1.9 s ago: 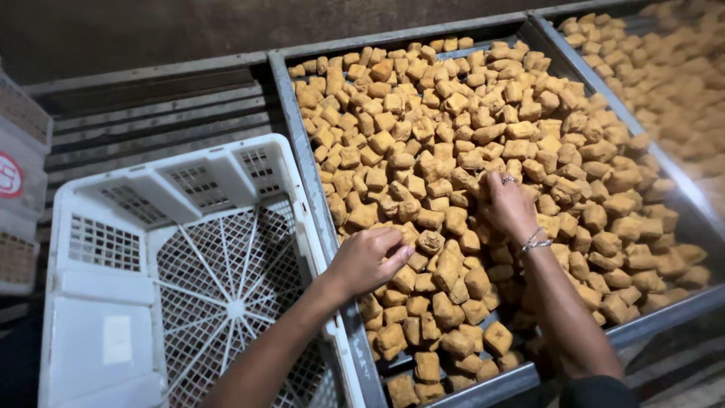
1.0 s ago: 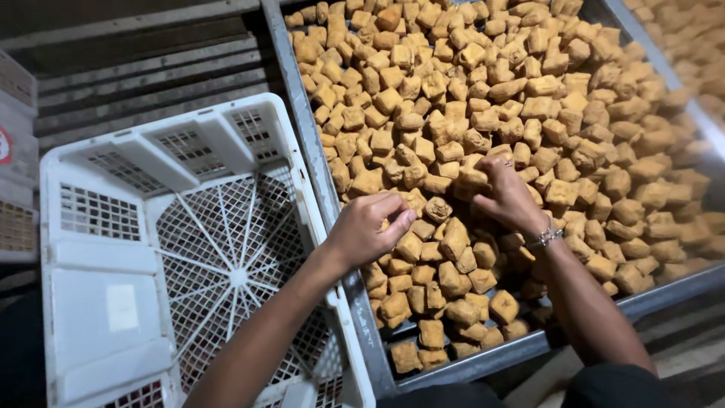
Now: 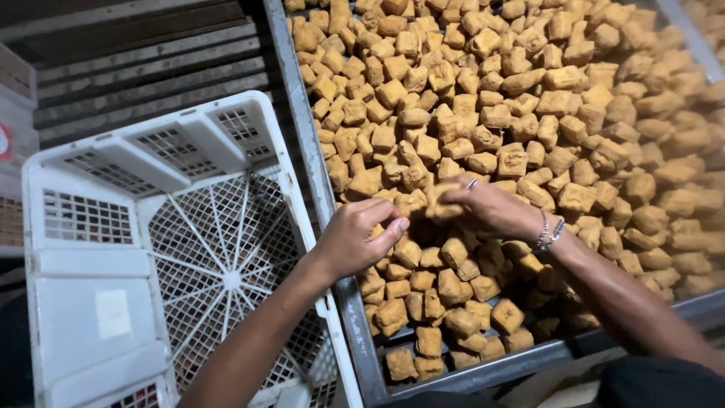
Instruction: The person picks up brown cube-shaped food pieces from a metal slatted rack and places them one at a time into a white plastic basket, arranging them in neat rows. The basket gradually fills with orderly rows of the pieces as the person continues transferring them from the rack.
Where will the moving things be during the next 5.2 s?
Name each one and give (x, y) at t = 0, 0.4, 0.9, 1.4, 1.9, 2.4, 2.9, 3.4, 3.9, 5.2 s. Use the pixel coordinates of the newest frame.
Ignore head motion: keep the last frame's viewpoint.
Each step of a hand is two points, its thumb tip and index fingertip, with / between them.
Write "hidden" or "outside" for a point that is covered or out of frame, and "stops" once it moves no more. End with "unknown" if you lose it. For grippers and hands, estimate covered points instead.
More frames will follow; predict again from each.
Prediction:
white plastic basket: (204, 269) (204, 269) (204, 269) (221, 282) (212, 279) stops
bunch of brown tofu cubes: (442, 201) (425, 209) (402, 198) (404, 152) (285, 373) (289, 379) (294, 385) stops
bunch of brown tofu cubes: hidden hidden hidden hidden hidden hidden hidden (444, 278) (499, 256) (511, 187)
left hand: (404, 225)/(395, 224) (403, 219)/(399, 221) (336, 364)/(320, 351) outside (248, 371)/(260, 361) (271, 398)/(271, 392) outside/(274, 372) (267, 402)/(266, 374) (271, 406)/(273, 363) (270, 400)/(276, 361)
right hand: (461, 217)/(443, 200) (458, 224)/(422, 202) (423, 218)/(412, 193) (398, 189)/(394, 147) (323, 393)/(306, 391) (276, 390)/(285, 393) (461, 337)/(474, 315) (429, 291)/(454, 274) (501, 278)/(525, 253) (493, 203)/(530, 173)

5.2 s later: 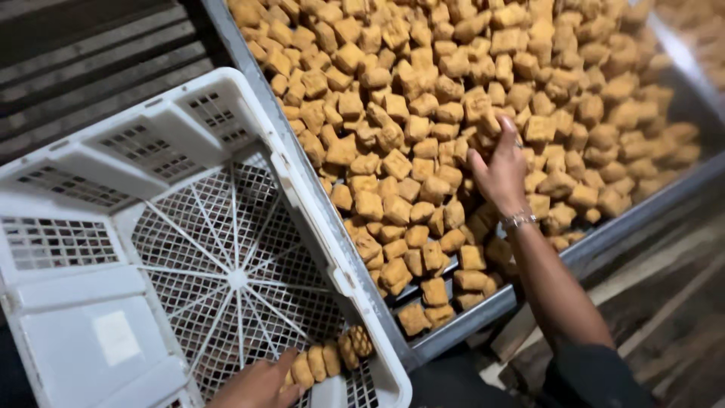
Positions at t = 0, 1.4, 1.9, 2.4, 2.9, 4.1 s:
bunch of brown tofu cubes: (485, 130) (439, 186) (438, 162) (405, 177) (192, 378) (281, 377)
left hand: (298, 386)/(293, 350) (304, 384)/(292, 356) (301, 381)/(290, 356) (290, 362)/(279, 324) (109, 393)/(95, 365) (277, 387)/(272, 383)
right hand: (470, 150)/(500, 114) (446, 203)/(450, 168) (430, 186)/(442, 136) (401, 209)/(421, 153) (285, 364)/(197, 368) (285, 315)/(230, 281)

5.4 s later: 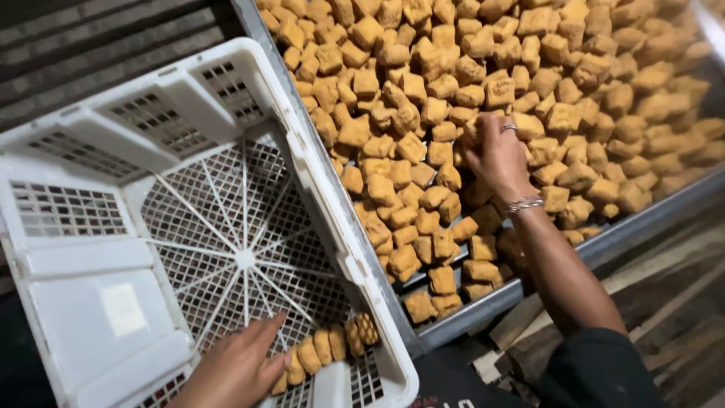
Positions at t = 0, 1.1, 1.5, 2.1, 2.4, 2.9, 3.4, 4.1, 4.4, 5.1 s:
bunch of brown tofu cubes: (473, 136) (447, 167) (433, 126) (431, 115) (348, 171) (316, 312) stops
bunch of brown tofu cubes: hidden hidden hidden hidden hidden hidden hidden (405, 259) (430, 206) (459, 158)
left hand: (285, 355)/(280, 313) (293, 357)/(286, 315) (298, 356)/(291, 315) (299, 355)/(291, 309) (277, 328)/(273, 289) (282, 326)/(291, 310) (284, 342)/(294, 318) (295, 349)/(286, 314) (294, 348)/(283, 315) (298, 353)/(285, 316)
right hand: (474, 146)/(492, 118) (451, 196)/(457, 151) (428, 153)/(452, 110) (417, 146)/(441, 84) (377, 204)/(380, 103) (341, 296)/(308, 305) (343, 228)/(327, 221) (408, 276)/(420, 256) (423, 228)/(432, 202) (458, 174)/(475, 139)

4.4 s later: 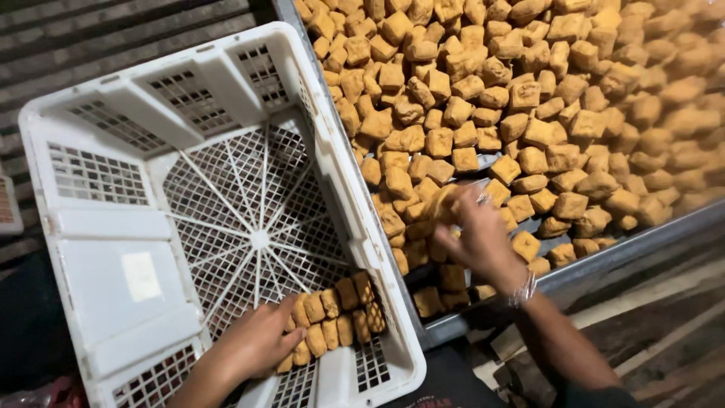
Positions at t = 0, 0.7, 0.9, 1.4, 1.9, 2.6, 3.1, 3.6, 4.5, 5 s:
bunch of brown tofu cubes: (445, 205) (477, 159) (477, 161) (477, 150) (454, 160) (464, 128) (431, 83) (209, 332) (260, 328) (260, 328)
left hand: (300, 333)/(292, 301) (305, 338)/(294, 301) (307, 337)/(296, 301) (299, 340)/(293, 305) (302, 334)/(297, 301) (287, 320)/(286, 315) (297, 305)/(291, 304) (347, 328)/(335, 339) (213, 337)/(214, 327) (218, 308)/(218, 274)
right hand: (437, 226)/(449, 201) (476, 176)/(496, 142) (475, 175)/(497, 145) (471, 173)/(488, 134) (448, 185)/(462, 137) (448, 144)/(485, 106) (432, 110)/(448, 69) (228, 331)/(197, 323) (513, 115)/(520, 66) (465, 258)/(459, 233)

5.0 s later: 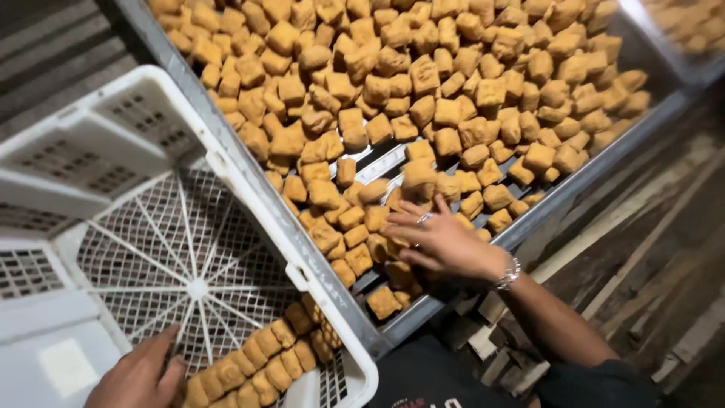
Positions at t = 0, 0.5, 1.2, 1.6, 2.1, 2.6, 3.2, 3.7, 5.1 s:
bunch of brown tofu cubes: hidden (468, 93) (433, 61) (433, 65) (440, 63) (431, 42) (380, 91) (366, 41) (276, 290)
left hand: (181, 364)/(174, 327) (195, 350)/(176, 319) (190, 364)/(169, 330) (192, 359)/(172, 325) (192, 357)/(172, 325) (192, 356)/(173, 324) (190, 359)/(170, 326) (194, 356)/(173, 322) (255, 305)/(252, 293)
right hand: (413, 243)/(400, 221) (462, 111)/(474, 89) (425, 88)/(435, 49) (427, 86)/(436, 51) (429, 80)/(446, 49) (419, 69)/(433, 30) (383, 111)/(376, 68) (349, 67)/(381, 10) (278, 290)/(270, 289)

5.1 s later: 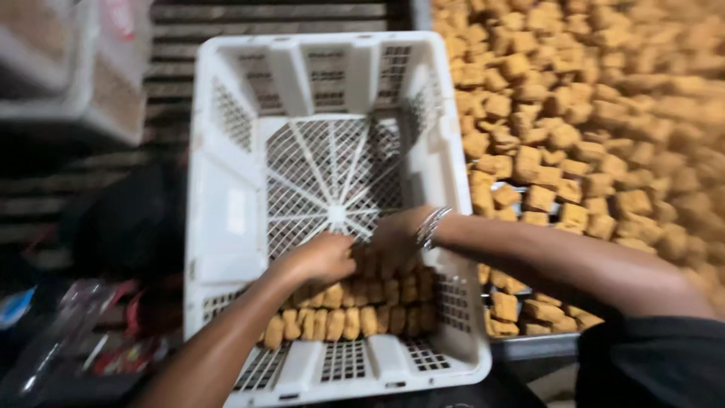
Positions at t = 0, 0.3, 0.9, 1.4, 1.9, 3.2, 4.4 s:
bunch of brown tofu cubes: hidden hidden (522, 141) (515, 137) (501, 146) (508, 134) (491, 163)
left hand: (351, 263)/(350, 252) (337, 272)/(342, 259) (338, 277)/(340, 259) (339, 285)/(342, 267) (342, 283)/(343, 264) (343, 278)/(348, 256) (336, 270)/(341, 251)
right hand: (389, 262)/(376, 258) (370, 260)/(363, 247) (515, 145)/(525, 128) (513, 150)/(523, 130) (498, 162)/(499, 146) (496, 152)/(519, 119) (484, 186)/(509, 142)

